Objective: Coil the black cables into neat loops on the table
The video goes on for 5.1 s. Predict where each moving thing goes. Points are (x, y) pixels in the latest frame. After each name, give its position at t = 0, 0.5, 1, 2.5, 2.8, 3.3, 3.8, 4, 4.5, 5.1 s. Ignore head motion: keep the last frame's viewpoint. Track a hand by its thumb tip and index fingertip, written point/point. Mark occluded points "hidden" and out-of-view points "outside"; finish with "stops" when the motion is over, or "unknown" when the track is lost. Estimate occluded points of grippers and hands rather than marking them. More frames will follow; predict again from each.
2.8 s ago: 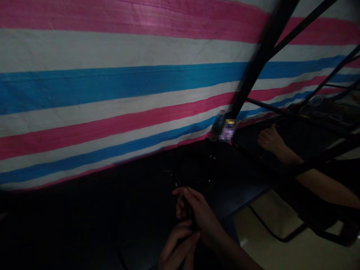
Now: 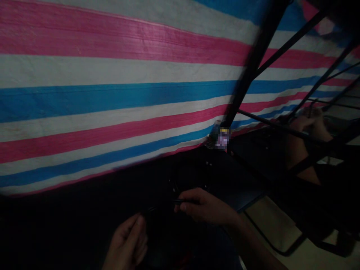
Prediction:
black cable: (163, 210) (134, 201) (142, 195) (163, 210) (184, 190) (189, 176) hidden hidden hidden hidden
pile of coiled black cables: (188, 177) (188, 177) (188, 177) (188, 177) (188, 177) (189, 180) (163, 190) (145, 199) (120, 205) (120, 206)
right hand: (178, 209)/(177, 215) (197, 269)/outside (165, 269)/(152, 244) (189, 192)/(187, 195) (201, 171)/(199, 163) (199, 164)/(199, 159) (177, 177)/(179, 168) (160, 183)/(162, 173) (140, 189)/(142, 179) (139, 196)/(140, 183)

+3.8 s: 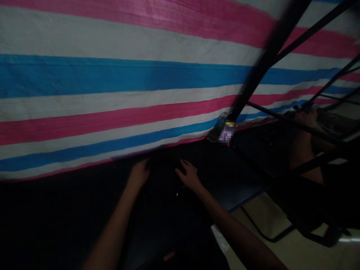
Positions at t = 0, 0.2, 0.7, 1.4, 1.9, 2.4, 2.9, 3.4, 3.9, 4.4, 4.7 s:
black cable: hidden hidden hidden hidden hidden (132, 200) (138, 214) (144, 210) (139, 209) (154, 212) (158, 212)
pile of coiled black cables: (163, 182) (144, 190) (118, 196) (119, 197) (118, 198) (113, 202) stops
left hand: (149, 167)/(152, 160) (129, 173)/(131, 164) unknown
right hand: (177, 169)/(179, 161) (160, 175)/(162, 165) (139, 180)/(141, 170) (138, 186)/(139, 174) (140, 180)/(136, 171) (146, 168)/(144, 173) (138, 181)/(135, 198) (140, 188)/(140, 190) (143, 175)/(140, 166) (146, 187)/(140, 185) (153, 189)/(145, 187)

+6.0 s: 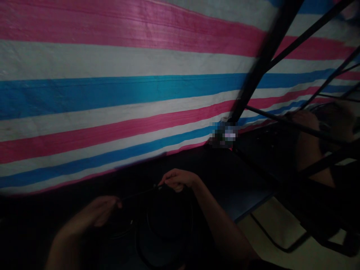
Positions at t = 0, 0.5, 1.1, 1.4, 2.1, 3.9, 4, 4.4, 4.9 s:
black cable: (166, 218) (168, 219) (171, 216) (169, 216) (172, 213) (182, 204) stops
left hand: (116, 200)/(119, 207) (146, 203)/(152, 205) (136, 202)/(139, 208) (153, 197)/(154, 200) (150, 198)/(149, 200) unknown
right hand: (165, 183)/(161, 185) (160, 193)/(157, 196) (169, 188)/(162, 190) (163, 194)/(156, 197) (166, 189)/(160, 192) (177, 178)/(170, 185) (176, 178)/(169, 184) (169, 184)/(155, 181) (175, 183)/(163, 183)

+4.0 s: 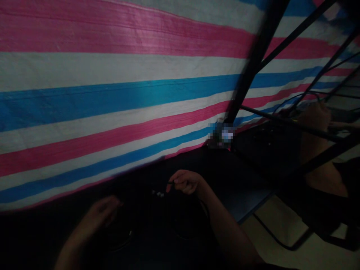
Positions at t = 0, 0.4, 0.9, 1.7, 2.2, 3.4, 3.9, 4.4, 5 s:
black cable: (183, 210) (178, 212) (181, 212) (181, 212) (173, 205) (172, 214) (185, 221) (169, 225) (173, 224)
left hand: (125, 197)/(125, 206) (142, 194)/(145, 188) (124, 200)/(121, 207) (142, 201)/(141, 205) (133, 191)/(135, 192) (108, 200)/(106, 200) (103, 200)/(102, 200) (158, 209)/(163, 210) (123, 196)/(120, 208)
right hand: (175, 183)/(168, 191) (168, 190)/(154, 188) (174, 189)/(162, 190) (168, 195)/(163, 200) (157, 191)/(152, 194) (178, 205)/(183, 207) (200, 215)/(204, 219) (173, 217)/(179, 226) (189, 224)/(195, 230)

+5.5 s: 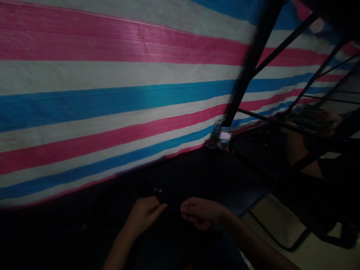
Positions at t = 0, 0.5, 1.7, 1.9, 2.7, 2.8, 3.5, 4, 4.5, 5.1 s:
black cable: (174, 216) (177, 214) (184, 204) (179, 193) (157, 180) (156, 181) (160, 179) (177, 177) (161, 190) (146, 182)
left hand: (164, 204)/(156, 215) (161, 204)/(149, 217) (135, 214)/(131, 223) (135, 195)/(134, 204) (143, 170)/(147, 170) (143, 170)/(147, 171) (161, 167)/(159, 161) (155, 184)/(156, 192) (145, 176)/(147, 182) (125, 171)/(122, 179)
right hand: (179, 212)/(186, 219) (190, 216)/(198, 223) (216, 194)/(225, 199) (210, 189)/(213, 193) (142, 196)/(136, 184) (138, 201)/(133, 196) (148, 182)/(146, 189) (165, 164)/(163, 165) (156, 179)/(151, 174) (145, 203)/(135, 185)

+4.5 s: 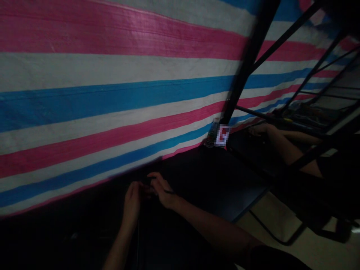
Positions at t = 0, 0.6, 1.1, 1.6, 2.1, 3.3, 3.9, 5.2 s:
black cable: (157, 194) (142, 187) (156, 194) (154, 218) (155, 196) (156, 191) (158, 205) (145, 178)
left hand: (140, 180)/(143, 186) (118, 176)/(115, 185) (136, 184)/(132, 198) (148, 190)/(148, 194) (141, 186)/(139, 191) (139, 188)/(137, 175) (144, 186)/(144, 180) (133, 181)/(131, 178)
right hand: (152, 183)/(146, 178) (140, 209)/(130, 189) (158, 169)/(153, 167) (147, 198)/(145, 198) (158, 170)/(158, 173) (167, 162)/(169, 164) (159, 172)/(159, 178) (166, 162)/(165, 168)

